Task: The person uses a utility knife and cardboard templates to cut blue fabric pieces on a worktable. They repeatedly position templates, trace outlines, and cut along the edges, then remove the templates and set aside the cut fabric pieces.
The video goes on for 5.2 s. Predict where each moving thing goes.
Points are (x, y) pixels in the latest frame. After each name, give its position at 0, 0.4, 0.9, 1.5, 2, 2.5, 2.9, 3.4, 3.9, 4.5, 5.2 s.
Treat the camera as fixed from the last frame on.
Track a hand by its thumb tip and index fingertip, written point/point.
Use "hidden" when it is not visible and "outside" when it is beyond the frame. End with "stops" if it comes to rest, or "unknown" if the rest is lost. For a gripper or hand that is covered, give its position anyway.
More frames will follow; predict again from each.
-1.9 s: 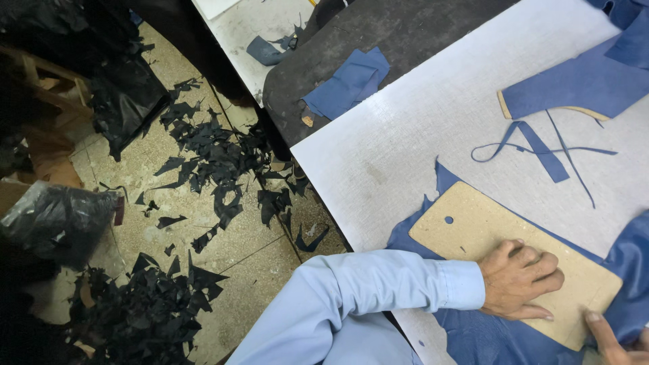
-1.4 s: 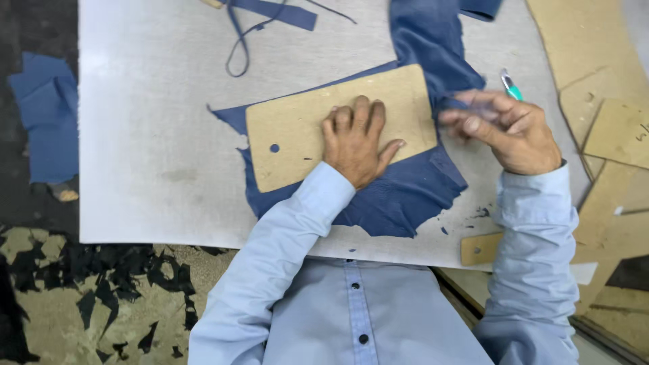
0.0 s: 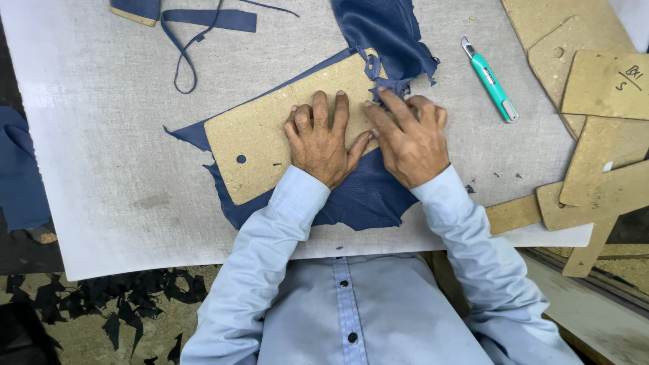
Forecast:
cardboard template with hole and notch: (296, 127) (301, 125) (309, 122) (306, 126) stops
ragged blue fabric sheet: (383, 177) (384, 175) (386, 170) (390, 160) (385, 160) (386, 158) (391, 158) (375, 173) stops
left hand: (371, 134)/(341, 96) (372, 134)/(342, 97) (347, 144)/(328, 116) (230, 170)/(223, 177) (204, 132)/(176, 129) (203, 131)/(195, 142) (221, 163)/(213, 169) (248, 176)/(235, 159) (262, 198)/(236, 170) (257, 204)/(232, 174) (258, 204)/(232, 177)
right hand: (382, 125)/(381, 101) (398, 122)/(405, 90) (376, 141)/(384, 116) (260, 167)/(245, 134) (254, 180)/(233, 143) (254, 183)/(232, 141) (256, 183)/(234, 141) (257, 178)/(240, 138) (382, 145)/(391, 113) (376, 154)/(391, 117) (378, 155)/(391, 123)

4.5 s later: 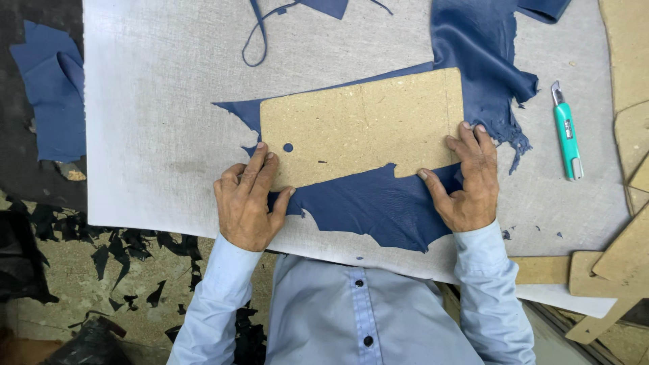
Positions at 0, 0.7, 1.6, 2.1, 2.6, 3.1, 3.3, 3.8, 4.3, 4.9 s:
teal utility knife: (567, 132) (567, 132) (567, 132) (567, 132) (567, 132) (563, 115) (574, 132) (556, 168) (433, 203) (300, 201)
left hand: (288, 192)/(272, 158) (288, 193)/(271, 161) (295, 192)/(274, 155) (293, 188)/(275, 155) (287, 186)/(268, 152) (421, 254)/(397, 196) (423, 267)/(399, 215) (407, 254)/(407, 242) (322, 244)/(329, 229) (320, 137)/(361, 112)
right hand: (421, 174)/(450, 142) (422, 175)/(449, 148) (428, 170)/(452, 142) (427, 167)/(450, 142) (494, 199)/(536, 175) (560, 140)/(570, 119) (577, 156)/(580, 136) (535, 160)/(534, 153) (433, 197)/(436, 192) (303, 204)/(281, 190)

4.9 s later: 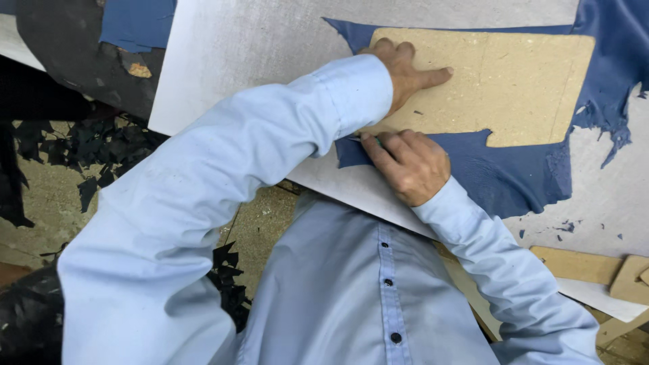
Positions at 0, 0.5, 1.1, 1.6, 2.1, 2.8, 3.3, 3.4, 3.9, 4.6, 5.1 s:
teal utility knife: (390, 148) (505, 139) (497, 121) (487, 153) (477, 155) (496, 165) (516, 153) (568, 150) (581, 128) (569, 125) (597, 162)
left hand: (400, 91)/(453, 72) (372, 110)/(440, 79) (452, 56)/(413, 28) (361, 99)/(432, 74) (364, 95)/(420, 79) (358, 106)/(412, 80) (478, 145)/(498, 77) (477, 146)/(498, 78) (492, 147)/(527, 63) (494, 149)/(536, 59) (491, 114)/(524, 58)
right hand: (381, 155)/(365, 134) (498, 145)/(486, 128) (490, 120)/(493, 105) (475, 164)/(488, 148) (466, 167)/(476, 151) (495, 176)/(491, 155) (511, 165)/(496, 150) (559, 159)/(541, 142) (559, 124)/(575, 111) (554, 139)/(565, 121) (584, 163)/(603, 153)

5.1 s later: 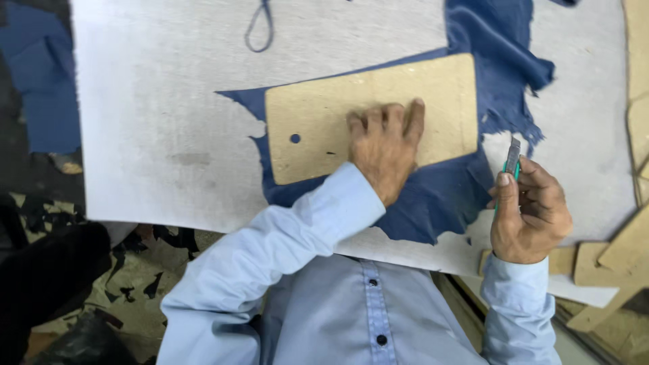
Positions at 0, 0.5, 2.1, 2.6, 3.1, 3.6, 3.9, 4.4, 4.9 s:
cardboard template with hole and notch: (372, 118) (372, 118) (372, 118) (372, 118) (372, 118) (372, 114) (290, 26) outside outside
teal utility knife: (510, 172) (319, 77) (295, 148) (287, 188) (317, 222) (423, 206) (414, 205) (460, 192) (465, 193)
ragged blue fabric sheet: (441, 191) (441, 191) (441, 191) (441, 191) (441, 191) (441, 191) (441, 180) (434, 188) (414, 194)
notched blue fabric panel: hidden hidden hidden hidden hidden hidden (369, 111) (372, 115) (325, 79)
left hand: (415, 135)/(424, 82) (405, 204)/(378, 130) (349, 87)/(398, 73) unknown
right hand: (505, 171)/(520, 159) (305, 87)/(283, 72) (286, 139)/(288, 124) (290, 199)/(288, 177) (318, 232)/(327, 212) (406, 190)/(411, 195) (399, 195)/(404, 195) (442, 181)/(447, 182) (442, 179)/(449, 184)

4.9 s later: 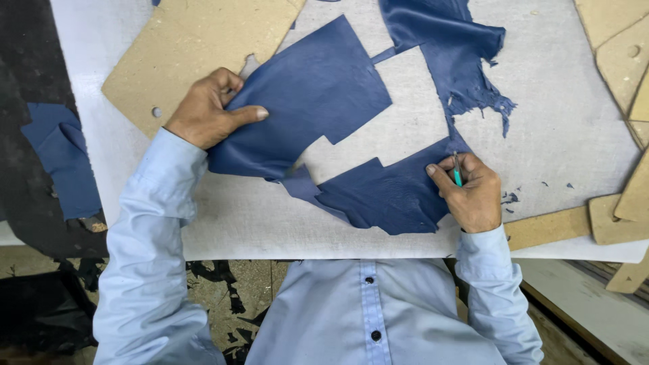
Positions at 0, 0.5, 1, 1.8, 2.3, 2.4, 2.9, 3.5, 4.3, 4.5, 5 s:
teal utility knife: (457, 175) (320, 196) (426, 163) outside outside outside (466, 29) outside (395, 107) (362, 91) (398, 102)
ragged blue fabric sheet: (406, 188) (422, 173) (401, 196) (414, 180) stops
notched blue fabric panel: (299, 101) (305, 96) (292, 111) (293, 139) (311, 177) (311, 177) (311, 177) (311, 177) (311, 177) (323, 181) (200, 148)
blue fabric panel with pale backing: hidden outside outside outside (357, 17) (358, 61) (335, 67) (343, 59) (290, 134) (290, 133) (249, 148)
left hand: (262, 109)/(247, 99) (276, 82)/(282, 75) (303, 124)/(311, 107) (209, 147)/(195, 124) (276, 112)/(255, 59) (276, 107)/(275, 93) (262, 133)/(245, 110) (275, 106)/(257, 93) (232, 163)/(200, 150) (244, 148)/(217, 144) (176, 172)/(178, 147)
right hand: (432, 167)/(440, 170) (303, 204)/(307, 185) (398, 161)/(400, 138) outside outside outside (437, 25)/(445, 20) outside (382, 103)/(369, 88) (344, 106)/(344, 73) (371, 107)/(366, 80)

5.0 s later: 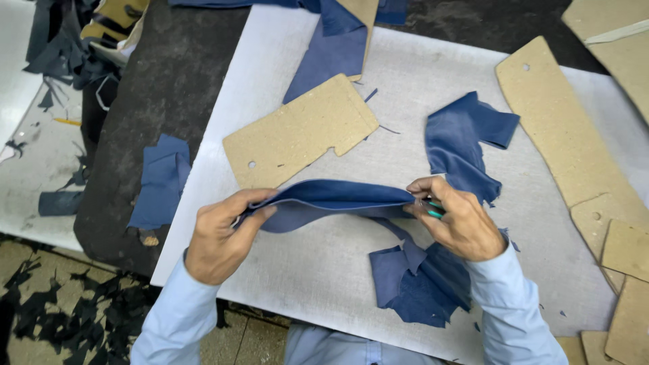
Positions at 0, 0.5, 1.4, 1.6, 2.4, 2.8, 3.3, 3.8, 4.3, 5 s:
teal utility knife: (433, 211) (427, 220) (448, 226) (446, 230) (447, 232) (445, 227) (520, 291) (480, 318) (455, 294) (422, 311)
ragged blue fabric sheet: (426, 284) (426, 284) (426, 284) (426, 284) (426, 284) (426, 284) (426, 284) (426, 286) (394, 270) (395, 269)
notched blue fabric panel: (340, 193) (372, 231) hidden hidden hidden hidden hidden hidden hidden hidden
blue fabric panel with pale backing: (324, 211) (322, 226) hidden hidden outside outside hidden hidden hidden hidden
right hand: (412, 210)/(413, 191) (414, 218)/(417, 209) (424, 215)/(432, 228) (423, 218)/(430, 230) (424, 221)/(431, 232) (429, 218)/(436, 221) (506, 290)/(526, 274) (466, 298)/(482, 292) (446, 282)/(456, 285) (437, 298)/(442, 279)

